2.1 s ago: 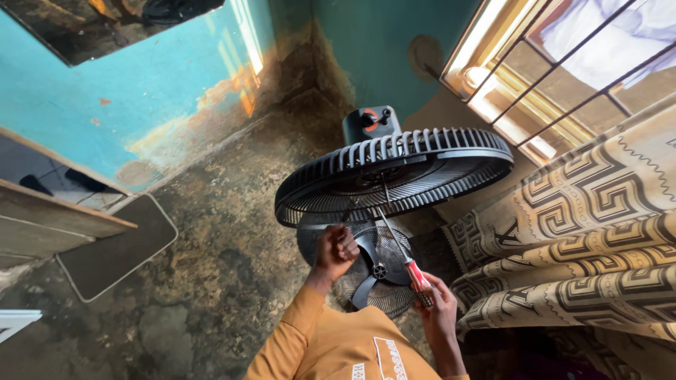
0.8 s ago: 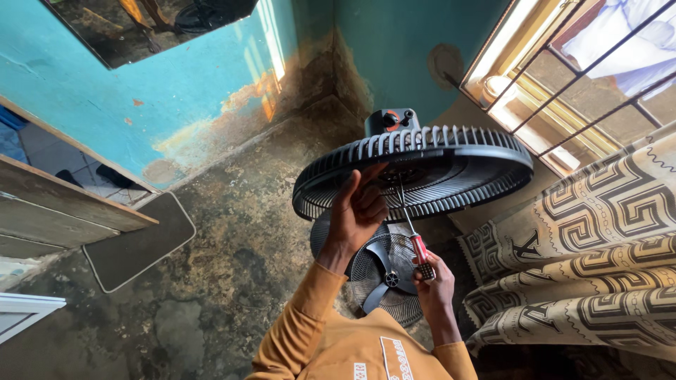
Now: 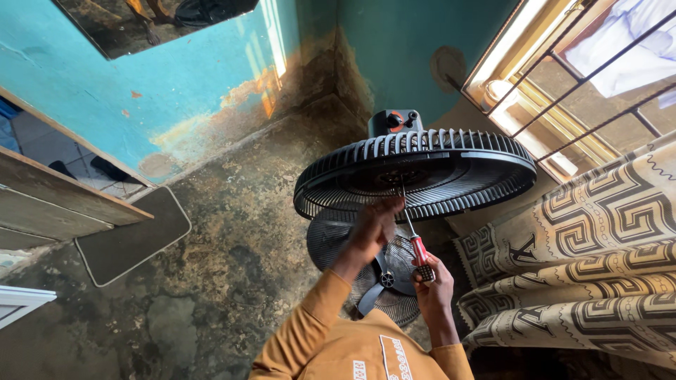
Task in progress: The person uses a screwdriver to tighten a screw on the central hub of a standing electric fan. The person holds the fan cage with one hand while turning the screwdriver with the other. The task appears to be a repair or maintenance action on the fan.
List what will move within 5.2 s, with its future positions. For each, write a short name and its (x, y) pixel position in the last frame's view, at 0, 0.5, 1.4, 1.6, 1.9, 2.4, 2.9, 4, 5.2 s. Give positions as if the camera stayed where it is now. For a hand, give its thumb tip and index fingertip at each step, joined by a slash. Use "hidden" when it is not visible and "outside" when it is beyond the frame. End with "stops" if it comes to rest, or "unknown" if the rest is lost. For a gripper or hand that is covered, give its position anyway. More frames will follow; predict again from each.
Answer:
left hand: (401, 204)/(406, 198) (412, 201)/(425, 205) stops
right hand: (430, 258)/(421, 250) (424, 255)/(421, 248) (423, 256)/(420, 249) (424, 256)/(420, 249) (430, 254)/(416, 253) (427, 249)/(413, 249) (413, 252)/(425, 238) (425, 251)/(413, 254) (424, 251)/(413, 253)

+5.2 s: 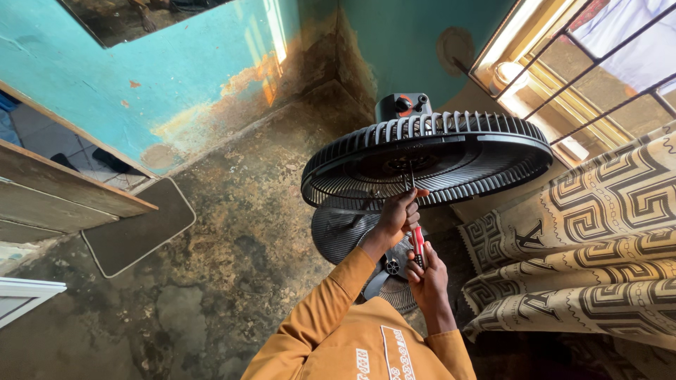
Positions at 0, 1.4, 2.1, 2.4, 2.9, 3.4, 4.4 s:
left hand: (412, 189)/(428, 195) (414, 171)/(424, 170) (410, 182)/(419, 181) (406, 187)/(416, 187) (405, 190)/(414, 189) (404, 190)/(408, 195) (421, 198)/(424, 212)
right hand: (429, 244)/(418, 246) (434, 242)/(416, 232) (429, 245)/(414, 237) (424, 249)/(412, 242) (422, 251)/(412, 244) (430, 247)/(412, 243) (434, 255)/(415, 249)

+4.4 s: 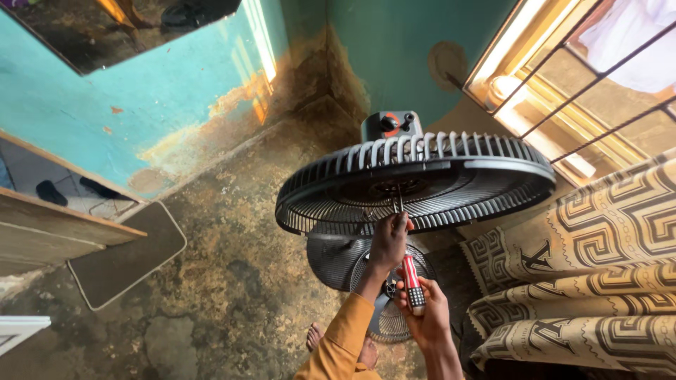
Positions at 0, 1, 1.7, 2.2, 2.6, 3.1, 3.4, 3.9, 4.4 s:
left hand: (404, 214)/(409, 230) (401, 213)/(409, 227) (407, 214)/(414, 227) (408, 215)/(416, 227) (406, 213)/(415, 224) (400, 210)/(406, 216) (391, 212)/(395, 228) (400, 220)/(404, 232) (399, 219)/(409, 229)
right hand: (421, 277)/(402, 270) (409, 278)/(419, 267) (408, 272)/(408, 276) (406, 272)/(408, 272) (415, 276)/(395, 276) (419, 275)/(410, 266) (407, 271)/(411, 261) (404, 271)/(406, 265) (409, 287)/(406, 282)

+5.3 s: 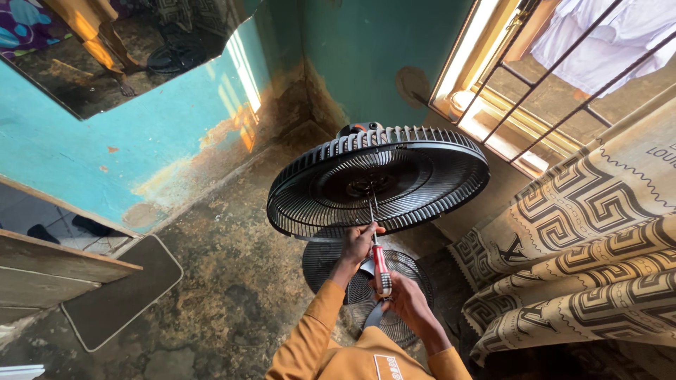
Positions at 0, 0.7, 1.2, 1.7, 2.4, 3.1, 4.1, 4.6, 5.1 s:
red-handled screwdriver: (377, 247) (377, 247) (374, 247) (379, 246) (371, 248) (378, 248) (395, 251) (401, 270) (399, 264)
left hand: (374, 223)/(383, 232) (373, 225)/(383, 234) (369, 226)/(380, 234) (371, 221)/(381, 230) (367, 216)/(382, 223) (367, 211)/(381, 217) (361, 196)/(368, 203) (362, 200)/(365, 213) (349, 207)/(351, 225)
right hand: (389, 272)/(379, 273) (386, 276)/(378, 276) (388, 273)/(376, 270) (395, 271)/(379, 272) (381, 273)/(371, 269) (389, 263)/(378, 264) (397, 278)/(408, 263) (406, 297)/(412, 280) (407, 292)/(407, 275)

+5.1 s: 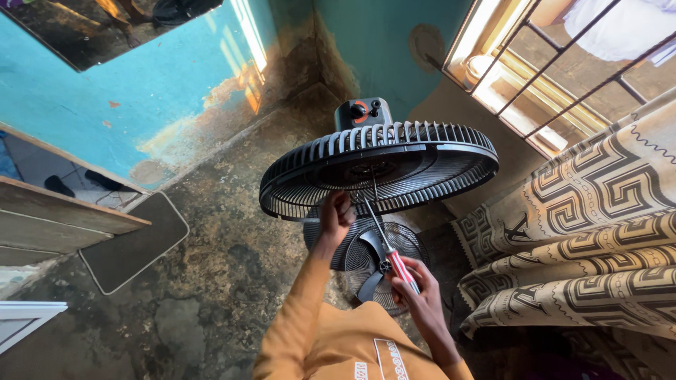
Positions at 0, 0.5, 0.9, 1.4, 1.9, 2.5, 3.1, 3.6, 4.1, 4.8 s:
red-handled screwdriver: (390, 251) (374, 229) (367, 222) (363, 221) (363, 219) (359, 208) (369, 215) (365, 216) (358, 214) (355, 216)
black standing fan head with rear cage: (375, 170) (374, 168) (367, 163) (362, 164) (364, 161) (371, 152) (375, 158) (374, 161) (363, 167) (363, 167)
left hand: (342, 189)/(343, 208) (385, 155)/(374, 115) (341, 138)/(330, 125) (337, 137)/(326, 124) (344, 135)/(332, 121) (365, 124)/(352, 97) (372, 125)/(355, 103) (371, 133)/(357, 103) (332, 178)/(333, 191) (355, 198)/(340, 221)
right hand: (396, 281)/(398, 263) (379, 245)/(378, 235) (375, 239)/(371, 230) (368, 236)/(366, 227) (375, 234)/(367, 228) (371, 221)/(354, 215) (384, 234)/(367, 233) (380, 231)/(361, 231) (365, 230)/(359, 234) (357, 234)/(357, 227)

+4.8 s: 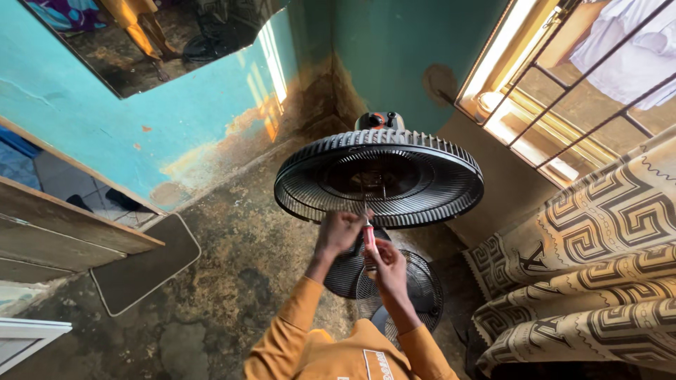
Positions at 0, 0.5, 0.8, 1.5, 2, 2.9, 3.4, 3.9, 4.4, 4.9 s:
left hand: (370, 212)/(354, 233) (372, 218)/(369, 233) (365, 212)/(372, 223) (364, 214)/(376, 222) (365, 211)/(375, 223) (370, 207)/(375, 221) (366, 206)/(373, 222) (364, 211)/(374, 223) (365, 209)/(374, 223) (363, 202)/(372, 213)
right hand: (370, 247)/(370, 240) (392, 248)/(374, 244) (380, 252)/(369, 253) (381, 255)/(364, 256) (379, 258)/(365, 255) (356, 263)/(366, 254) (369, 260)/(368, 260) (365, 263)/(361, 259) (374, 260)/(364, 258) (378, 257)/(364, 257)

